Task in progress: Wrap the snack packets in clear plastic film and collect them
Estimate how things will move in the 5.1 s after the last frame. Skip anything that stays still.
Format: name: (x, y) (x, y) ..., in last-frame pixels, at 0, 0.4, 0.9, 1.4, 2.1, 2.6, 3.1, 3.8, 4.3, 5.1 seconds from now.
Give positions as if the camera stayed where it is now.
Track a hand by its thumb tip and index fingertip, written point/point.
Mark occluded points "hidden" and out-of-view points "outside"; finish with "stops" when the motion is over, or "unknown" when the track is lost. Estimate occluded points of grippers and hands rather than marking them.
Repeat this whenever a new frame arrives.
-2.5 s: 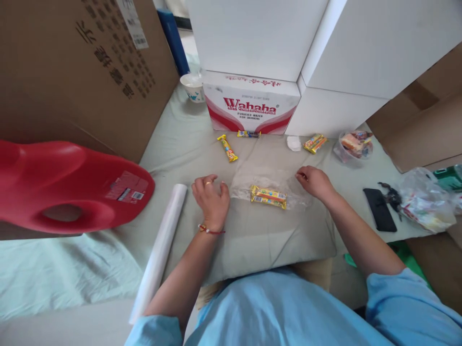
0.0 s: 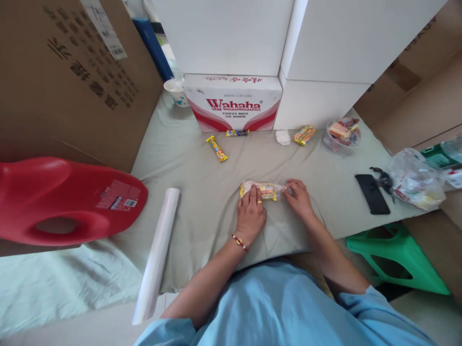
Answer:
pair of yellow snack packets: (261, 191) (254, 189) (253, 190) (253, 181) (265, 186) (316, 145) (314, 144) (309, 143) stops
clear plastic film sheet: (270, 189) (258, 185) (251, 187) hidden hidden hidden hidden hidden hidden hidden
clear plastic film sheet: (283, 137) (283, 137) (283, 137) (283, 137) (283, 137) (283, 137) (283, 137) (258, 165) (253, 187) (258, 192)
left hand: (259, 207)/(261, 188) (259, 206)/(262, 189) (249, 205)/(258, 206) (234, 192)/(236, 187) (257, 194)/(256, 189) (258, 198)/(260, 195) (258, 198)/(261, 196) (251, 189)/(246, 182) (247, 186)/(250, 196) (243, 184)/(241, 197)
right hand: (283, 190)/(283, 189) (263, 184)/(263, 185) (256, 202)/(252, 188) (254, 187)/(253, 178) (268, 181)/(267, 179) (319, 144)/(319, 141) unknown

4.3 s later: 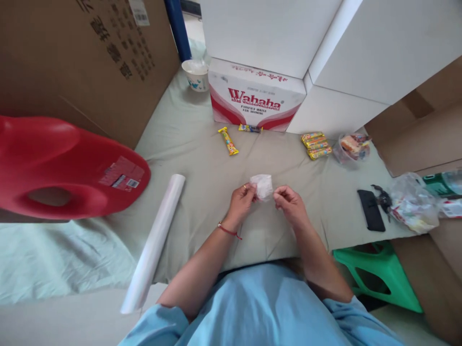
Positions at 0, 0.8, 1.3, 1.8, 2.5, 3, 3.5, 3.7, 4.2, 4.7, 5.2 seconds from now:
clear plastic film sheet: (262, 186) (268, 192) (265, 197) (272, 195) (269, 197) (273, 196) (262, 196) (266, 196) (264, 211) (263, 205) (260, 206)
left hand: (258, 184)/(257, 195) (255, 182)/(248, 194) (265, 192)/(261, 194) (257, 187)/(252, 189) (262, 192)/(258, 193) (241, 177)/(238, 190) (239, 177)/(243, 190) (244, 178)/(245, 192) (231, 167)/(226, 159) (251, 211)/(251, 192) (247, 206)/(246, 189)
right hand: (271, 194)/(274, 196) (289, 198)/(291, 196) (267, 200)/(265, 201) (289, 193)/(288, 194) (282, 197)/(280, 198) (303, 200)/(303, 201) (268, 213)/(271, 199) (288, 196)/(285, 195) (289, 186)/(290, 188) (293, 177)/(296, 180) (275, 204)/(272, 189)

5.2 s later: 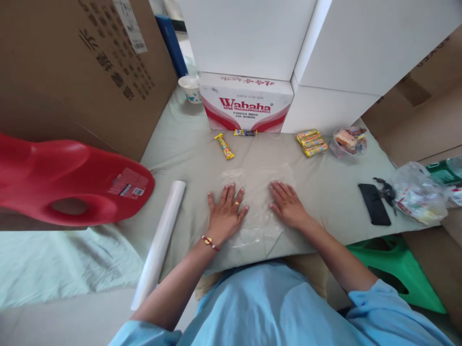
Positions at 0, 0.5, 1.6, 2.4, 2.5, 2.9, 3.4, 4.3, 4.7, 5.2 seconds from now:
yellow snack packet: (224, 146) (224, 146) (255, 146) (253, 207) (254, 206) (261, 203) stops
dark blue and yellow snack packet: (245, 133) (245, 133) hidden hidden hidden hidden hidden (258, 195) (263, 193) (263, 193)
left hand: (245, 206)/(244, 190) (245, 207)/(243, 190) (245, 207)/(242, 192) (239, 205)/(241, 189) (240, 204)/(241, 189) (243, 204)/(241, 188) (243, 204)/(241, 189) (243, 204)/(241, 189) (238, 206)/(237, 190) (218, 236)/(235, 223)
right hand: (272, 203)/(269, 188) (265, 164)/(263, 166) (260, 152)/(262, 146) (259, 214)/(254, 201) (260, 213)/(255, 201) (267, 208)/(264, 198) (266, 208)/(264, 198) (264, 203)/(259, 194) (279, 219)/(274, 207) (290, 221)/(286, 222)

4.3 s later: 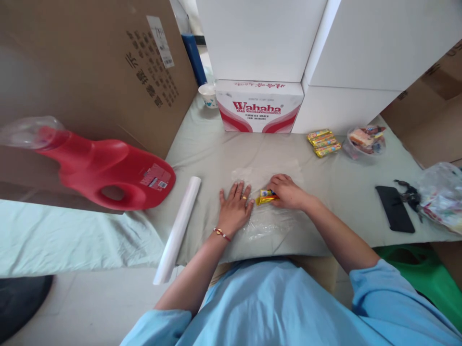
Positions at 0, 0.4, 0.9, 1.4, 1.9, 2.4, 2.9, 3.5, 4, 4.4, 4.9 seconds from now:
clear plastic film sheet: (266, 206) (266, 206) (267, 203) (266, 185) (266, 186) (254, 185) (260, 191) (263, 194) (282, 192) (285, 196) (284, 195)
left hand: (252, 201)/(251, 186) (247, 202)/(247, 187) (228, 229)/(244, 218) (239, 197)/(238, 203) (232, 188)/(229, 183) (253, 199)/(261, 193) (234, 174)/(235, 172) (244, 197)/(240, 191) (269, 203)/(274, 191) (270, 209)/(274, 192) (268, 208)/(274, 195)
right hand: (272, 201)/(268, 192) (287, 216)/(282, 205) (297, 219)/(294, 220) (291, 183)/(291, 187) (279, 167)/(276, 162) (266, 185)/(260, 185) (268, 200)/(256, 198) (269, 203)/(263, 197) (272, 203)/(263, 199) (309, 192)/(305, 190) (296, 188)/(297, 192)

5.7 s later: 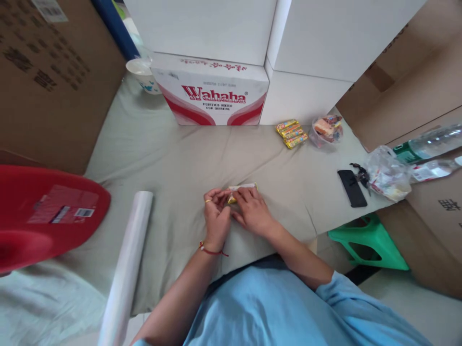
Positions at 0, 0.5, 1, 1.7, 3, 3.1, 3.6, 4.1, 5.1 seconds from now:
yellow snack packet: (235, 198) (245, 185) (238, 196) hidden (274, 135) stops
dark blue and yellow snack packet: (244, 189) (239, 187) (233, 198) hidden (269, 137) stops
roll of plastic film: (127, 268) (127, 268) (127, 268) (127, 268) (184, 225) (210, 213) (242, 212) (248, 214) (256, 216)
left hand: (230, 207)/(221, 192) (226, 196)/(222, 187) (237, 196)/(231, 190) (237, 198)/(237, 194) (186, 246)/(190, 252) (209, 238)/(217, 238) (245, 234)/(238, 234) (251, 239)/(239, 237) (252, 235)/(247, 247)
right hand: (231, 210)/(231, 193) (245, 184)/(238, 178) (244, 195)/(242, 183) unknown

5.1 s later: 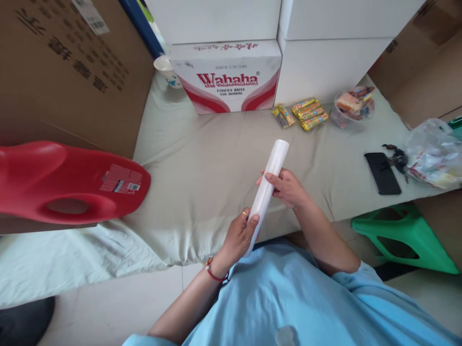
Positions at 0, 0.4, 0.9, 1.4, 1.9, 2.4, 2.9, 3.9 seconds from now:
roll of plastic film: (265, 194) (267, 202) (259, 199) (260, 203) (260, 206) (258, 209) (258, 208) (262, 203)
left hand: (261, 211)/(257, 223) (260, 218)/(260, 225) (264, 217)/(258, 218) (262, 219)/(258, 221) (259, 225)/(255, 227) (257, 229)/(254, 230) (260, 227)/(255, 229) (255, 229)/(251, 222)
right hand: (264, 172)/(262, 174) (275, 178)/(264, 175) (255, 183)/(259, 185) (272, 181)/(265, 187) (272, 181)/(267, 184) (268, 176)/(266, 184) (266, 173)/(264, 181) (274, 176)/(270, 180)

